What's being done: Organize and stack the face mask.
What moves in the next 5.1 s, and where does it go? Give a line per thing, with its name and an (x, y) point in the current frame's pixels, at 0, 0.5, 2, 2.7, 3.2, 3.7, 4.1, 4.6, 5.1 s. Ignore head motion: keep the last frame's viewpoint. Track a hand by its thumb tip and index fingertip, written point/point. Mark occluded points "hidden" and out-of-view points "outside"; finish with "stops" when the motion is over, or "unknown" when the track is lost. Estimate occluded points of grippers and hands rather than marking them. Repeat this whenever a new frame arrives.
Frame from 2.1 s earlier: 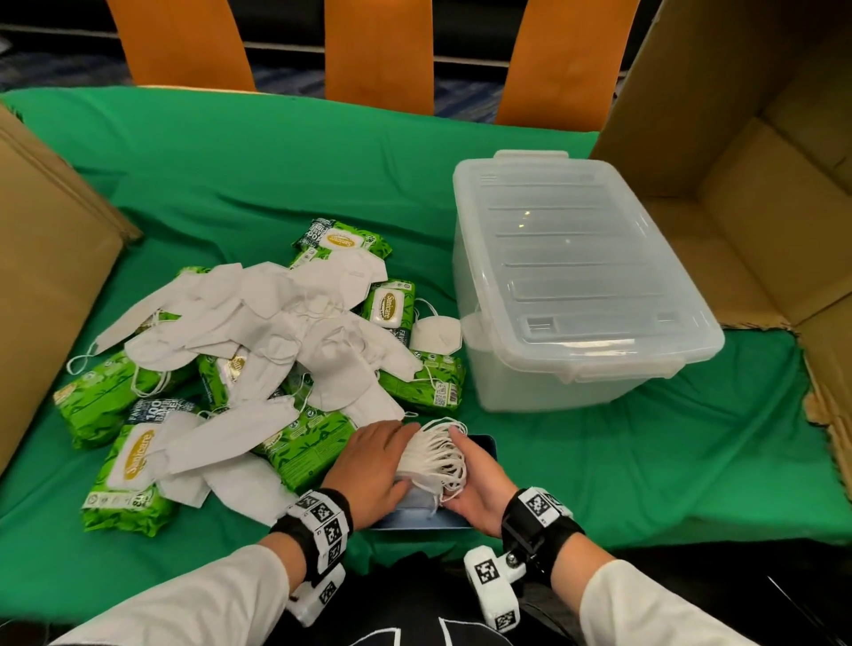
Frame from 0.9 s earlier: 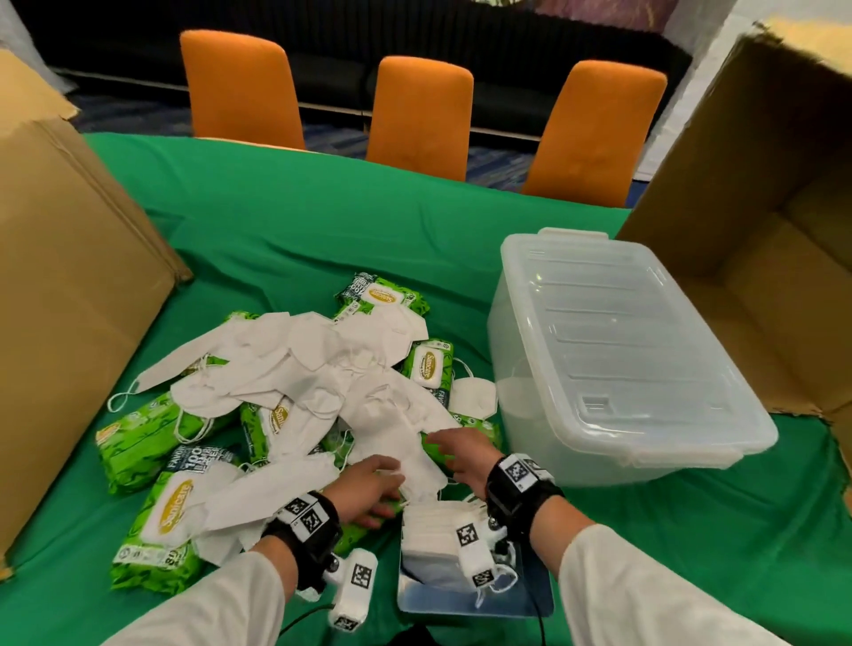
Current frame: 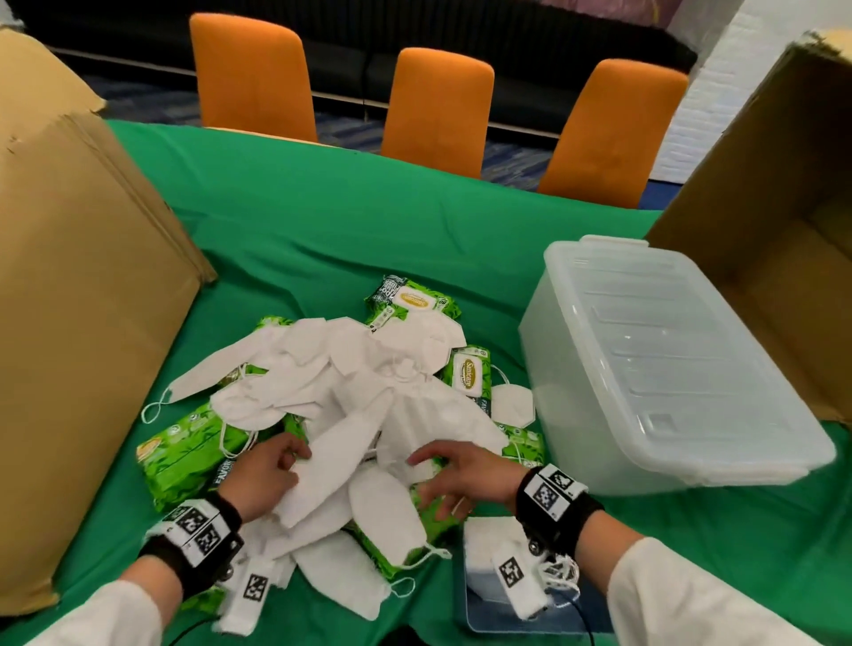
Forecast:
white folded KN95 mask: (415, 342) (415, 342) (420, 342) (426, 308) (432, 309) (418, 368) (462, 389) (502, 421) (519, 463)
white folded KN95 mask: hidden hidden (317, 324) (317, 324) (318, 335) (324, 317) (395, 398) (501, 418) (553, 473)
long white fish-shaped mask: (333, 459) (312, 493) (286, 482) stops
long white fish-shaped mask: hidden hidden (422, 451) (429, 400) (383, 501) (383, 501) (383, 501) hidden hidden
left hand: (286, 481)/(306, 461) (271, 472)/(299, 471) (280, 396)/(275, 378) (367, 343)/(352, 314) (310, 338)/(308, 329) (311, 306)/(317, 299) (402, 367)/(392, 373) (449, 408)/(444, 399) (525, 450)/(532, 405)
right hand: (420, 491)/(414, 471) (441, 430)/(454, 413) (404, 374)/(413, 366) (441, 325)/(447, 292) (446, 325)/(450, 316) (430, 371)/(428, 359) (468, 393)/(463, 381) (553, 412)/(519, 409) (543, 470)/(543, 428)

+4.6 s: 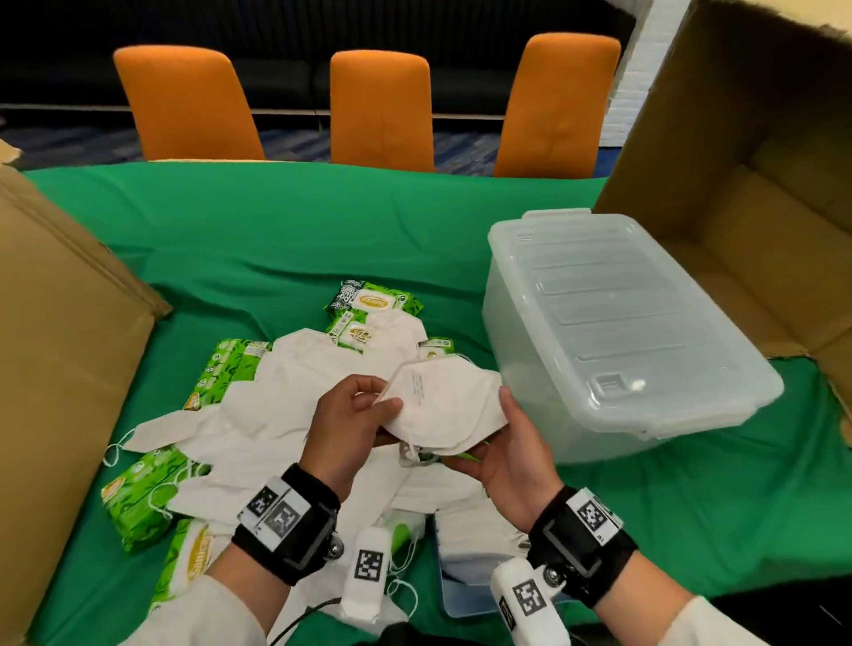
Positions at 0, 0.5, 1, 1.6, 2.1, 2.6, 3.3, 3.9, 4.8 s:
white folded KN95 mask: (459, 406) (489, 446) (480, 460) (501, 471) (493, 469) (500, 469) (484, 468) (497, 481) (492, 481)
white folded KN95 mask: (435, 404) (491, 449) (489, 465) (512, 483) (503, 481) (511, 488) (501, 476) (514, 490) (507, 492)
left hand: (393, 402)/(387, 395) (473, 431)/(476, 386) (452, 460)/(454, 440) (481, 458)/(450, 480) (459, 460)/(465, 455) (470, 457)/(475, 448) (454, 459)/(443, 420) (471, 461)/(478, 403) (453, 470)/(454, 445)
right hand: (494, 390)/(466, 392) (492, 448)/(492, 407) (554, 438)/(569, 453) (532, 497)/(536, 501) (529, 478)/(523, 459) (525, 494)/(512, 466) (549, 480)/(535, 459) (527, 489)/(527, 478) (528, 439)/(534, 433)

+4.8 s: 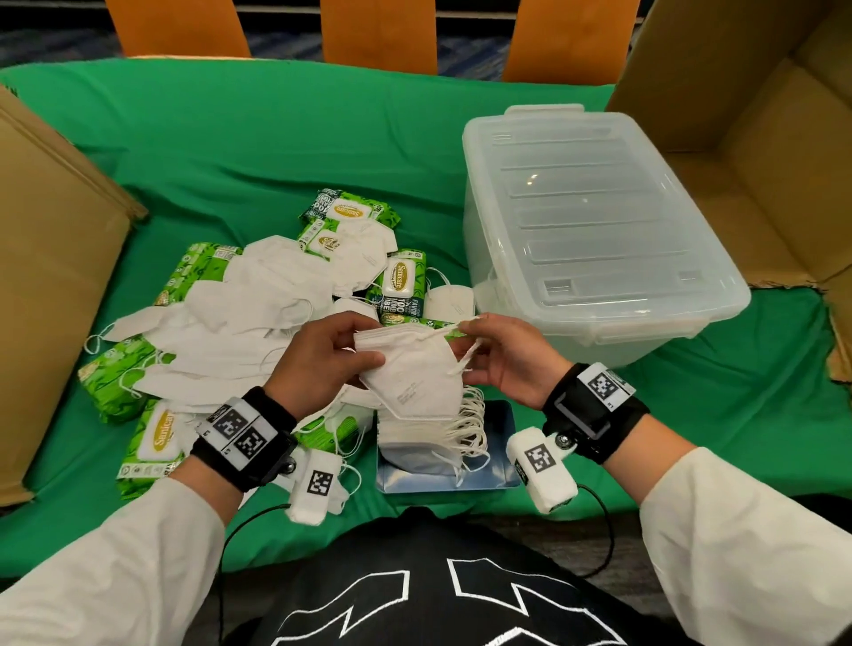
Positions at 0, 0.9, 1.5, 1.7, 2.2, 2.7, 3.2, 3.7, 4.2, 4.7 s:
white folded KN95 mask: (414, 372) (414, 430) (409, 435) (413, 437) hidden hidden hidden hidden hidden hidden
white folded KN95 mask: (413, 374) (414, 433) (410, 438) (413, 440) hidden hidden hidden hidden hidden hidden
left hand: (378, 359)/(379, 336) (386, 422)/(390, 413) (372, 433)/(379, 419) (382, 436)/(384, 420) (410, 459)/(419, 445) (400, 459)/(411, 452) (409, 453)/(417, 446) (404, 463)/(413, 454) (392, 474)/(408, 447) (416, 461)/(413, 389)
right hand: (455, 335)/(461, 328) (483, 431)/(491, 435) (453, 450)/(477, 452) (453, 441)/(469, 439) (457, 434)/(461, 429) (468, 457)/(468, 449) (458, 481)/(448, 440) (472, 459)/(472, 454) (467, 414)/(488, 417) (450, 399)/(433, 420)

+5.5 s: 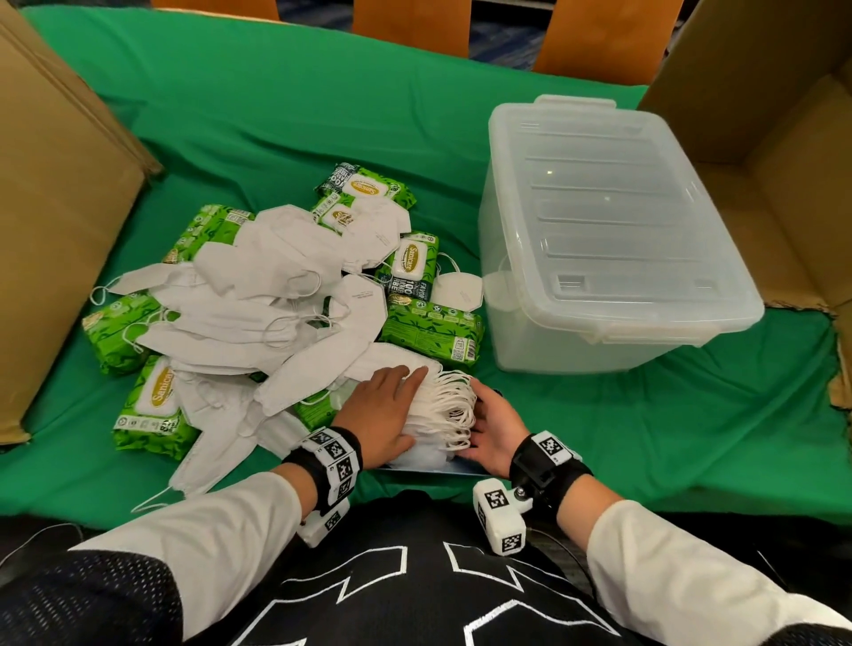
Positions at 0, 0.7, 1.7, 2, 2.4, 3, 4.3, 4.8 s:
white folded KN95 mask: (373, 233) (373, 233) (372, 224) (371, 225) (362, 195) (313, 272) (268, 267) (249, 288)
white folded KN95 mask: hidden hidden (361, 244) (364, 247) (321, 222) (223, 215) (260, 272) (244, 291)
left hand: (412, 439)/(418, 367) (424, 427)/(419, 358) (360, 233)/(350, 201) (364, 240)/(354, 217) (311, 222)/(312, 218) (217, 213)/(224, 197) (244, 267)/(250, 220) (228, 294)/(225, 275)
right hand: (467, 380)/(448, 397) (458, 358)/(457, 354) (404, 210)/(411, 213) (380, 222)/(384, 217) (373, 208)/(379, 204) (329, 254)/(332, 244) (274, 265)/(273, 239) (320, 276)/(316, 280)

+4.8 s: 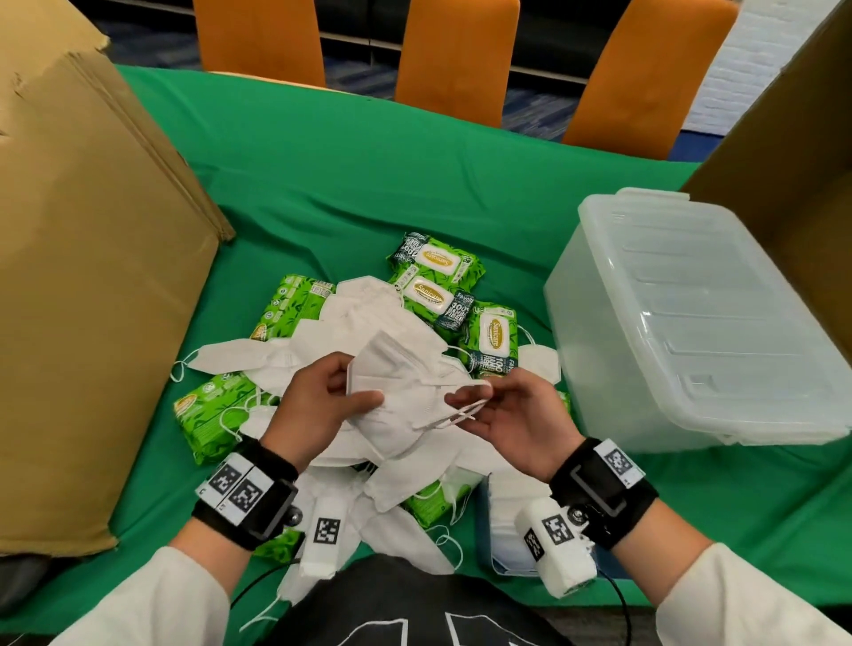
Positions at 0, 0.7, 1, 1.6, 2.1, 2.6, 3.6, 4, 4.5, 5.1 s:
stack of folded white masks: (522, 513) (522, 513) (522, 513) (522, 513) (522, 513) (527, 503) (506, 506) (501, 508) (522, 502) (521, 501)
white folded KN95 mask: (406, 393) (413, 423) (413, 428) (450, 473) (515, 502) (549, 540) hidden hidden hidden hidden
white folded KN95 mask: (399, 396) (410, 426) (410, 430) (447, 476) (512, 504) (546, 543) hidden hidden hidden hidden
left hand: (378, 396)/(371, 376) (384, 393)/(401, 358) (393, 400)/(400, 371) (425, 445)/(436, 431) (480, 478)/(491, 468) (532, 526)/(538, 514) (536, 523)/(499, 457) (517, 552)/(495, 484) (565, 573)/(543, 457) (535, 555)/(536, 483)
right hand: (482, 384)/(484, 390) (447, 408)/(451, 421) (443, 414)/(458, 429) (488, 441)/(514, 460) (570, 454)/(560, 438) (615, 527)/(614, 520) (578, 481)/(543, 498) (572, 480)/(536, 498) (575, 568)/(553, 533) (573, 541)/(574, 530)

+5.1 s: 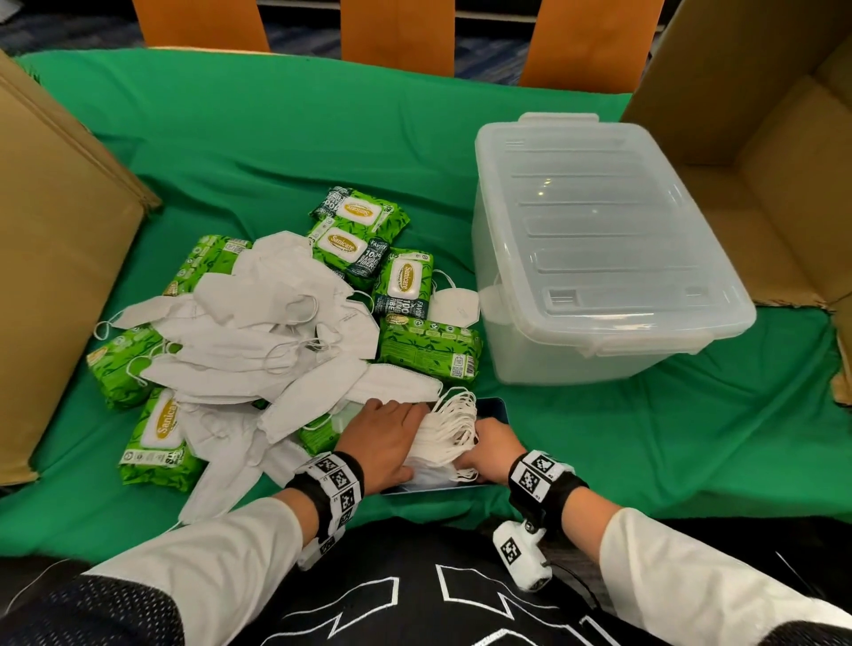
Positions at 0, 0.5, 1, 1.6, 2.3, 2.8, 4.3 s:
left hand: (410, 475)/(419, 411) (413, 458)/(414, 398) (408, 462)/(415, 403) (409, 466)/(424, 405) (407, 456)/(421, 406) (399, 463)/(407, 413) (405, 454)/(411, 411)
right hand: (457, 464)/(462, 454) (463, 416)/(464, 405) (448, 433)/(458, 380) (460, 429)/(452, 421) (459, 427)/(458, 409) (422, 442)/(435, 426) (461, 411)/(464, 402)

